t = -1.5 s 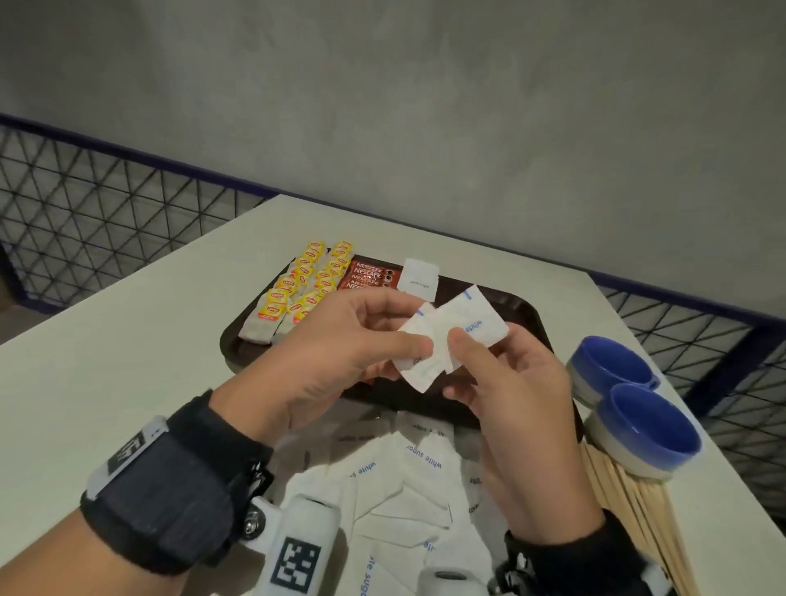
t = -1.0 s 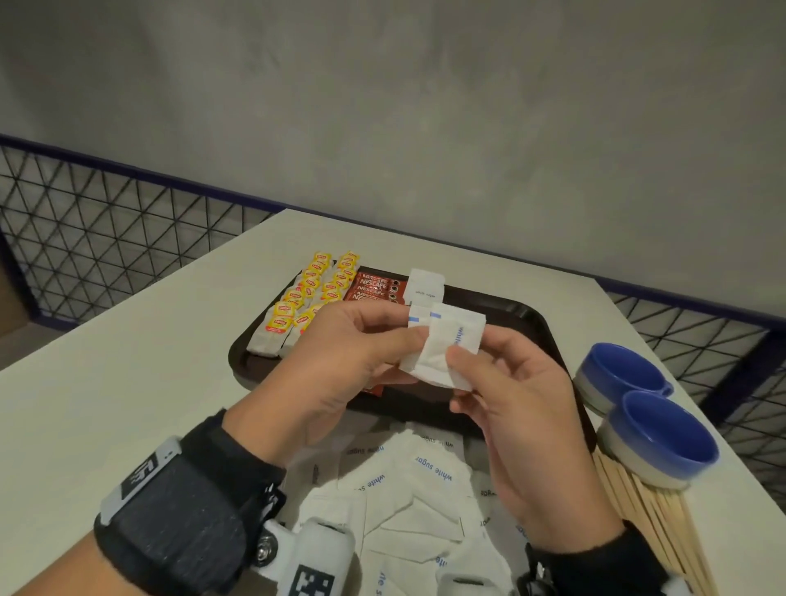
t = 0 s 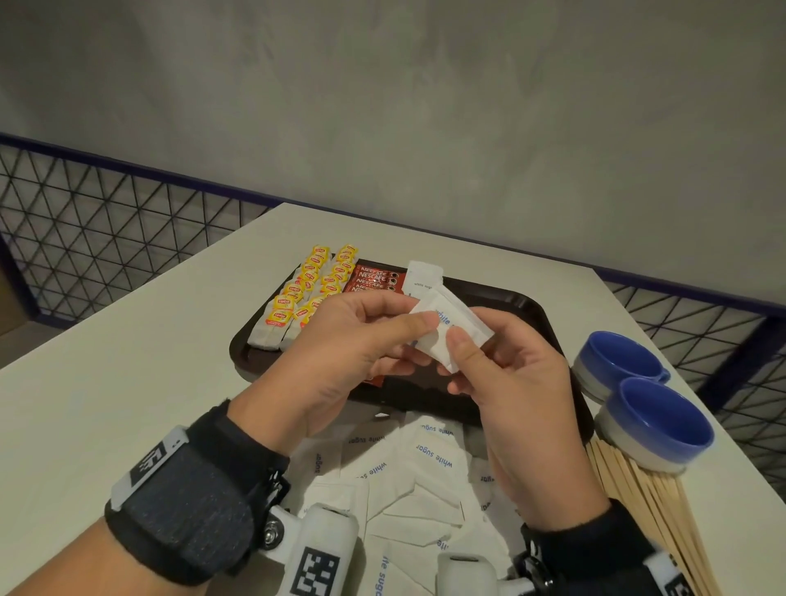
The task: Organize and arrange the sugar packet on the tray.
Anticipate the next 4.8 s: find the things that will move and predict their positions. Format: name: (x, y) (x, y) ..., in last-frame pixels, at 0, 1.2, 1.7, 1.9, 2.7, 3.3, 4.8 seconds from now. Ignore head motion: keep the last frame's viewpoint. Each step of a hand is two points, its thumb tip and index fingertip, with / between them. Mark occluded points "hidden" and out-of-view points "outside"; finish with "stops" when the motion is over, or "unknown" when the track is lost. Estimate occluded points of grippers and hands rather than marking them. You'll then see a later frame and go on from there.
small stack of white sugar packets: (448, 327) (437, 328) (425, 288) (426, 289) (416, 292) (412, 289) (421, 293)
left hand: (432, 320)/(433, 313) (418, 311)/(416, 295) (339, 261)/(343, 262) (337, 264)/(339, 265) (329, 256)/(331, 258) (337, 259)/(337, 264) (430, 347)/(435, 321)
right hand: (457, 333)/(458, 311) (455, 338)/(448, 323) (441, 296)/(446, 298) (441, 300)/(446, 296) (420, 307)/(442, 268) (419, 297)/(438, 267) (437, 357)/(424, 321)

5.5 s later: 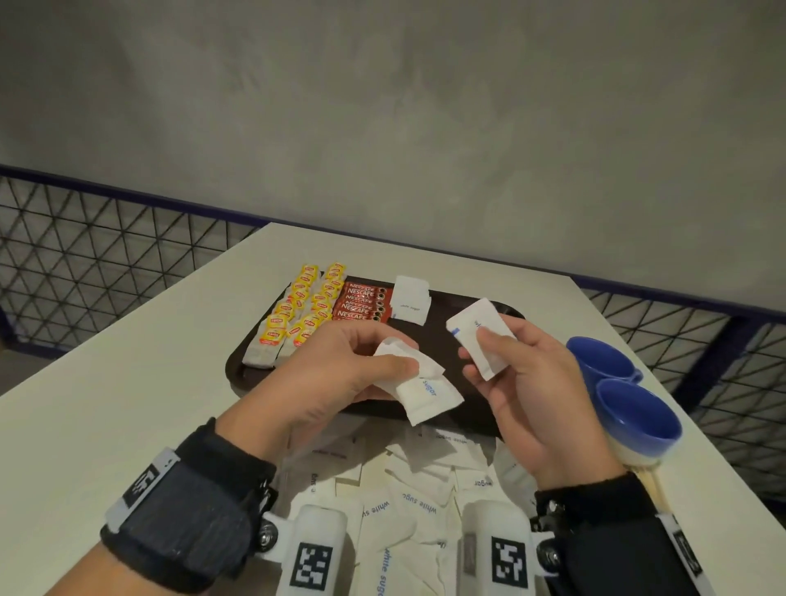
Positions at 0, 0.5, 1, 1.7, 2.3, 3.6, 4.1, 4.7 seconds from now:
small stack of white sugar packets: (480, 337) (429, 369) (437, 353) (429, 360) (427, 360) (419, 316) (409, 317) (406, 302)
small stack of white sugar packets: hidden hidden hidden hidden hidden (409, 371) (405, 366) (380, 330)
left hand: (413, 366)/(418, 352) (406, 328)/(407, 322) (409, 343)/(419, 337) (403, 341)/(415, 336) (405, 345)/(416, 343) (396, 352)/(409, 330) (390, 349)/(393, 316) (361, 326)/(362, 294)
right hand: (481, 331)/(480, 314) (431, 360)/(421, 354) (445, 343)/(460, 312) (428, 347)/(436, 341) (443, 335)/(441, 331) (434, 323)/(431, 316) (410, 331)/(424, 299) (414, 308)/(432, 284)

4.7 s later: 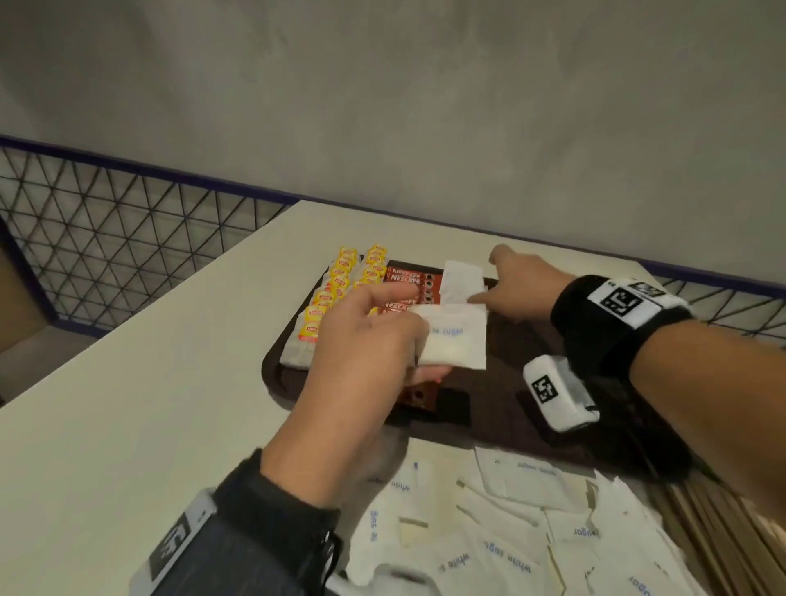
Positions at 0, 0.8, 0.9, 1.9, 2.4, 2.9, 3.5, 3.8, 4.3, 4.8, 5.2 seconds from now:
small stack of white sugar packets: (463, 295) (464, 322) (464, 322) (464, 322) (464, 322) (464, 322) (464, 322) (464, 322) (464, 322) hidden hidden
small stack of white sugar packets: (450, 335) (402, 291) (408, 296) (522, 341) (507, 337) (511, 331) (516, 329) (522, 351) (501, 279) (473, 328) (466, 327)
left hand: (424, 329)/(426, 290) (372, 289)/(372, 265) (378, 297)/(379, 271) (499, 327)/(510, 322) (483, 322)/(488, 317) (484, 324)/(491, 317) (508, 359)/(507, 318) (515, 384)/(516, 338) (449, 306)/(430, 274) (402, 290)/(399, 279) (400, 291)/(399, 280)
right hand: (471, 302)/(491, 273) (407, 515)/(421, 514) (433, 469)/(458, 481) (514, 368)/(546, 335) (520, 352)/(552, 311) (534, 351)/(518, 331) (559, 338)/(540, 328) (554, 337)/(543, 326) (508, 270)/(516, 279) (474, 332)/(484, 321) (466, 342)/(481, 322)

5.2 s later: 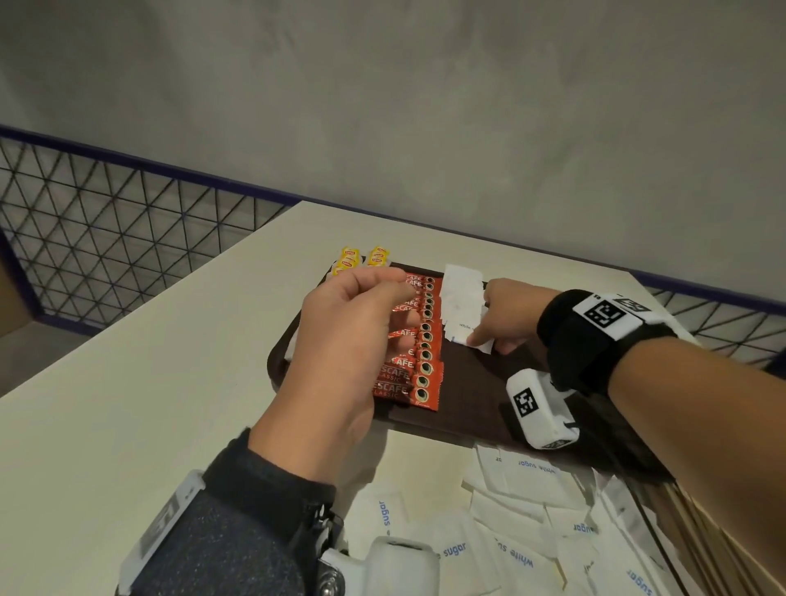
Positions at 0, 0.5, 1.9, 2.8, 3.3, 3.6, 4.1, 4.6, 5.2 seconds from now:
small stack of white sugar packets: (467, 327) (462, 320) (476, 312) (476, 312) (476, 312) (476, 312) (476, 312) hidden hidden
small stack of white sugar packets: hidden hidden (474, 470) (511, 352) (500, 353) (521, 358) (556, 380) (531, 348) (531, 354)
left hand: (410, 287)/(410, 276) (411, 292)/(411, 279) (360, 267)/(361, 270) (494, 350)/(493, 343) (482, 337)/(478, 325) (490, 340)/(490, 333) (535, 346)/(539, 366) (501, 333)/(516, 339) (508, 339)/(514, 333)
right hand: (467, 341)/(481, 323) (462, 331)/(476, 308) (478, 453)/(436, 448) (525, 355)/(496, 348) (537, 380)/(554, 313) (581, 351)/(565, 304) (530, 377)/(551, 329) (559, 350)/(540, 345) (559, 343)/(553, 338)

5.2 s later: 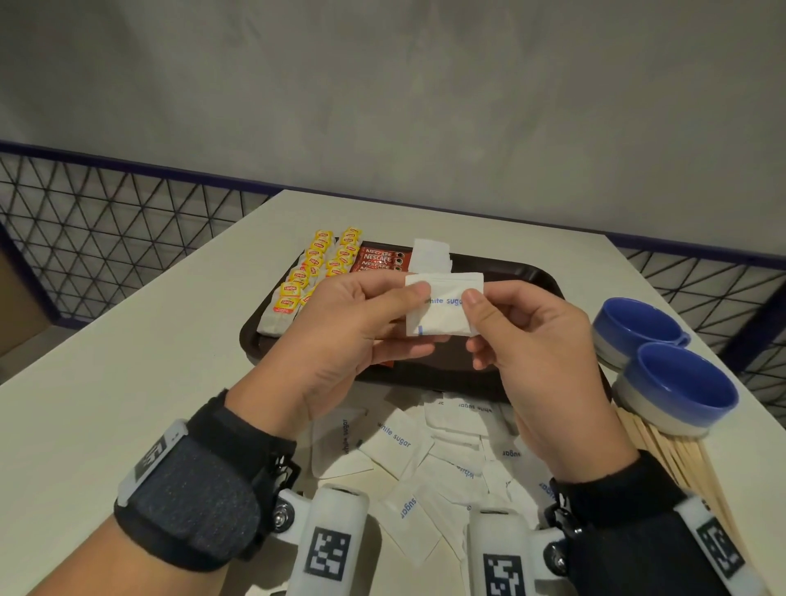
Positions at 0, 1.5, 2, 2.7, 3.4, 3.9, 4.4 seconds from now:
small stack of white sugar packets: (443, 304) (431, 304) (426, 304) (414, 298) (414, 298) (414, 298) hidden
small stack of white sugar packets: hidden hidden hidden (391, 436) (375, 425) (409, 333) (447, 316)
left hand: (426, 293)/(437, 289) (344, 253)/(344, 244) (347, 256)/(350, 245) (332, 253)/(334, 241) (312, 243)/(318, 236) (418, 304)/(411, 293) (422, 319)/(420, 297)
right hand: (469, 293)/(462, 289) (447, 313)/(448, 310) (434, 317)/(437, 300) (392, 347)/(391, 338) (365, 457)/(364, 432) (411, 347)/(393, 308) (461, 308)/(464, 287)

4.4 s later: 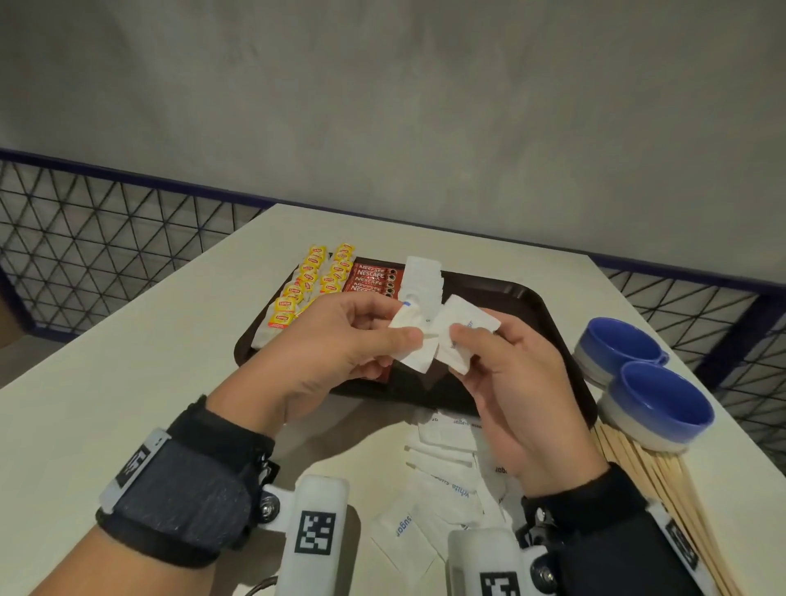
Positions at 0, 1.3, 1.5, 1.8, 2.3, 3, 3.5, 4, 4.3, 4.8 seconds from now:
small stack of white sugar packets: (442, 334) (426, 340) (425, 335) (427, 324) (434, 312) (434, 314) (452, 280) (426, 327) (419, 332) (414, 334)
left hand: (420, 338)/(417, 316) (409, 303)/(416, 325) (407, 298)/(420, 322) (416, 301)/(424, 317) (422, 331)/(418, 283) (424, 340)/(419, 294) (395, 291)/(389, 270) (318, 255)/(323, 249) (315, 258)/(322, 251) (318, 262)/(324, 257)
right hand: (456, 328)/(459, 307) (443, 345)/(451, 301) (437, 337)/(446, 290) (435, 328)/(450, 294) (450, 316)/(464, 296) (453, 316)/(462, 290) (461, 287)/(473, 297) (438, 338)/(442, 331) (424, 336)/(438, 330) (419, 330)/(433, 317)

